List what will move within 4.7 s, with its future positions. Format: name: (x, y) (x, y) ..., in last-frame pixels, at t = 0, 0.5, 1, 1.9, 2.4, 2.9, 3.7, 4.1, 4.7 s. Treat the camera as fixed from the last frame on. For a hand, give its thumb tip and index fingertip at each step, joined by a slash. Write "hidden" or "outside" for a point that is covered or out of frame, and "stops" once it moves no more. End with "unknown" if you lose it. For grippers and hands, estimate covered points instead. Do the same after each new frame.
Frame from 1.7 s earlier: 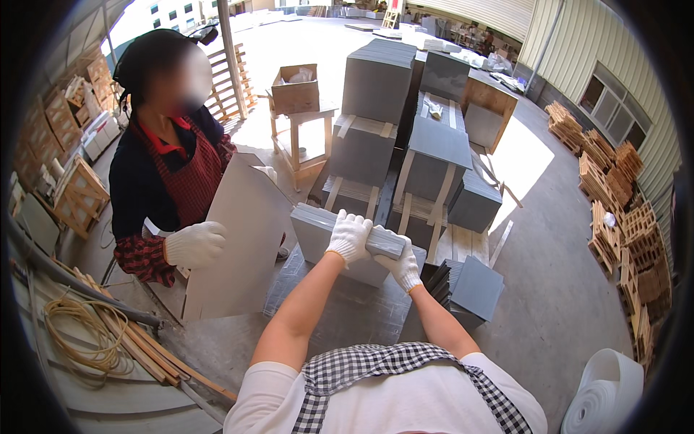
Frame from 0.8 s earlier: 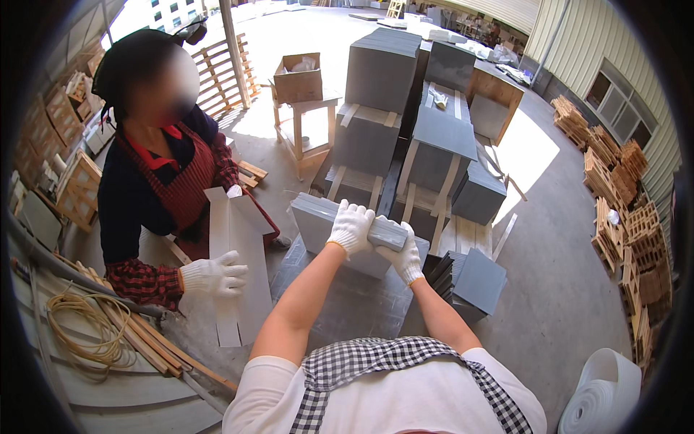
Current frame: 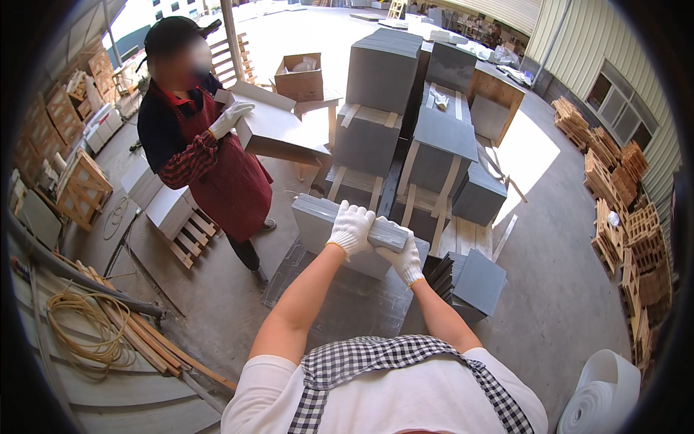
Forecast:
stack of gray tiles: (348, 235) (348, 236) (346, 237) (360, 255) (353, 261) hidden hidden hidden hidden
white cardboard box: (273, 125) (273, 125) (273, 125) (295, 166) (330, 167) (357, 188) (350, 218) (347, 229) (345, 239)
left hand: (369, 243)/(368, 221) (369, 244)/(368, 222) (376, 244)/(382, 216) (295, 108)/(246, 55) (327, 94)/(309, 54) (347, 132)/(354, 99) (342, 180)/(332, 166) (341, 194)/(330, 185) (340, 216)/(329, 209)
right hand: (376, 250)/(398, 225) (378, 249)/(398, 230) (383, 245)/(398, 230) (377, 252)/(398, 229) (383, 249)/(397, 233) (387, 250)/(395, 240) (384, 270)/(383, 265) (388, 275)/(390, 270) (395, 287)/(401, 280)

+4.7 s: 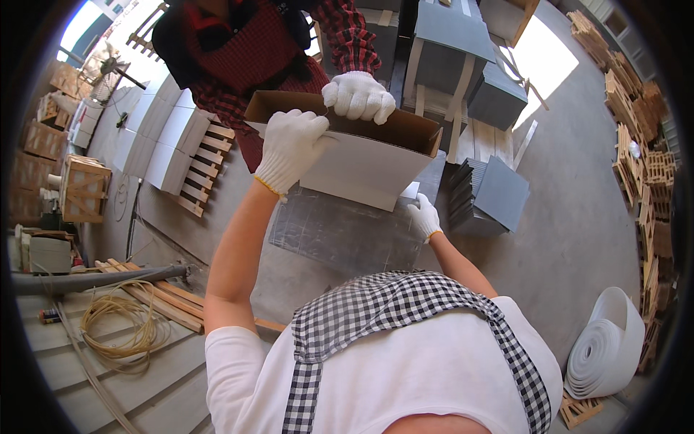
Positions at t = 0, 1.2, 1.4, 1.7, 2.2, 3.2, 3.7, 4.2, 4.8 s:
left hand: (329, 142)/(313, 137) (374, 161)/(359, 136) (388, 160)/(369, 129) (385, 160)/(371, 125) (388, 142)/(374, 134) (362, 135)/(344, 114) (272, 131)/(262, 131) (284, 118)/(290, 115) (288, 117)/(293, 116)
right hand: (410, 205)/(416, 196) (407, 149)/(407, 130) (429, 144)/(413, 135) (430, 141)/(406, 147) (426, 144)/(420, 130) (387, 171)/(398, 136) (385, 168)/(398, 132) (386, 170)/(399, 131) (389, 171)/(429, 135)

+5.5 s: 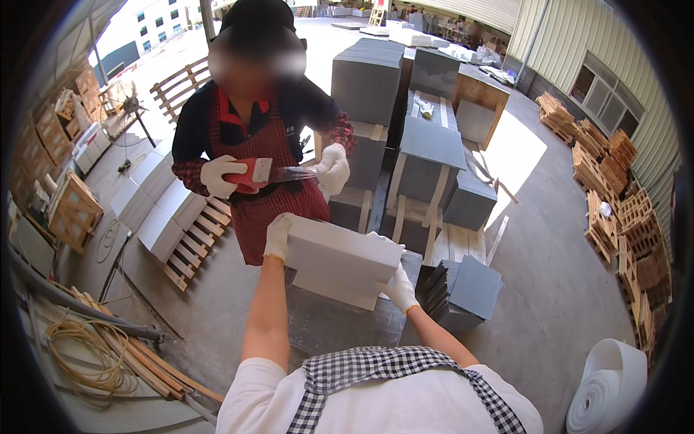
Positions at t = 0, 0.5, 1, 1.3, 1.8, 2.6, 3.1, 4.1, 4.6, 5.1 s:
left hand: (288, 217)/(292, 216) (289, 217)/(294, 212) (286, 216)/(292, 211) (287, 217)/(294, 212) (286, 217)/(292, 214) (285, 220)/(292, 214) (300, 254)/(296, 252) (390, 247)/(377, 243) stops
right hand: (376, 283)/(392, 256) (378, 298)/(395, 279) (383, 301)/(397, 286) (382, 291)/(397, 274) (378, 275)/(399, 244) (376, 274)/(388, 243) (379, 274)/(390, 247) (376, 271)/(381, 252) (376, 273)/(392, 250) (377, 275)/(395, 248)

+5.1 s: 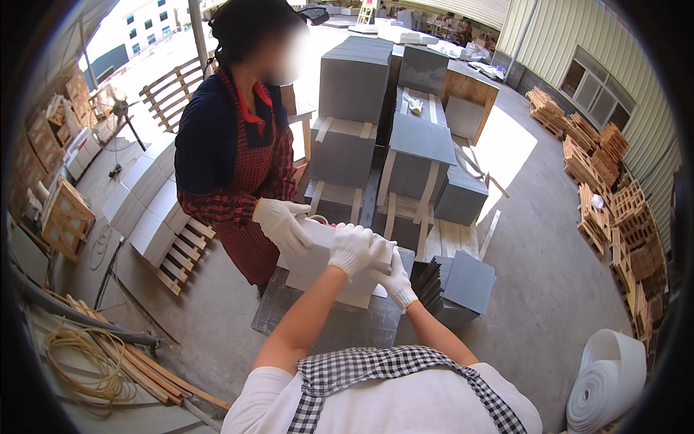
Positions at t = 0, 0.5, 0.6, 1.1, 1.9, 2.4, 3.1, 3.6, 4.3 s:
left hand: (380, 242)/(367, 240) (378, 245)/(370, 240) (378, 246)/(368, 242) (381, 251)/(375, 236) (358, 241)/(345, 256) (355, 242)/(341, 257) (348, 242)/(337, 253) (349, 244)/(339, 255) (369, 246)/(364, 260)
right hand: (371, 273)/(388, 246) (367, 273)/(373, 248) (366, 271)/(372, 251) (370, 270)/(380, 244) (364, 269)/(376, 249) (361, 272)/(372, 251) (364, 281)/(368, 264) (370, 263)/(357, 273) (362, 253)/(360, 242)

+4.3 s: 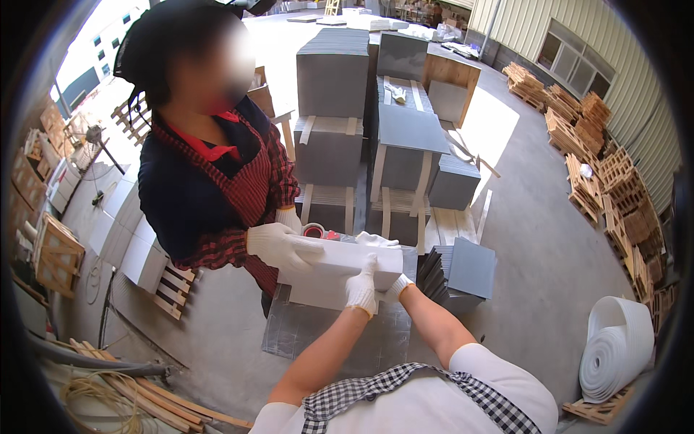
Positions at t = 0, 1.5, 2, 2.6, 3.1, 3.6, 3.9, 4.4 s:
left hand: (373, 254)/(368, 267) (367, 263)/(361, 276) (369, 265)/(361, 278) (367, 269)/(362, 281) stops
right hand: (364, 258)/(360, 247) (377, 262)/(360, 266) (373, 261)/(356, 265) (375, 266)/(358, 269) stops

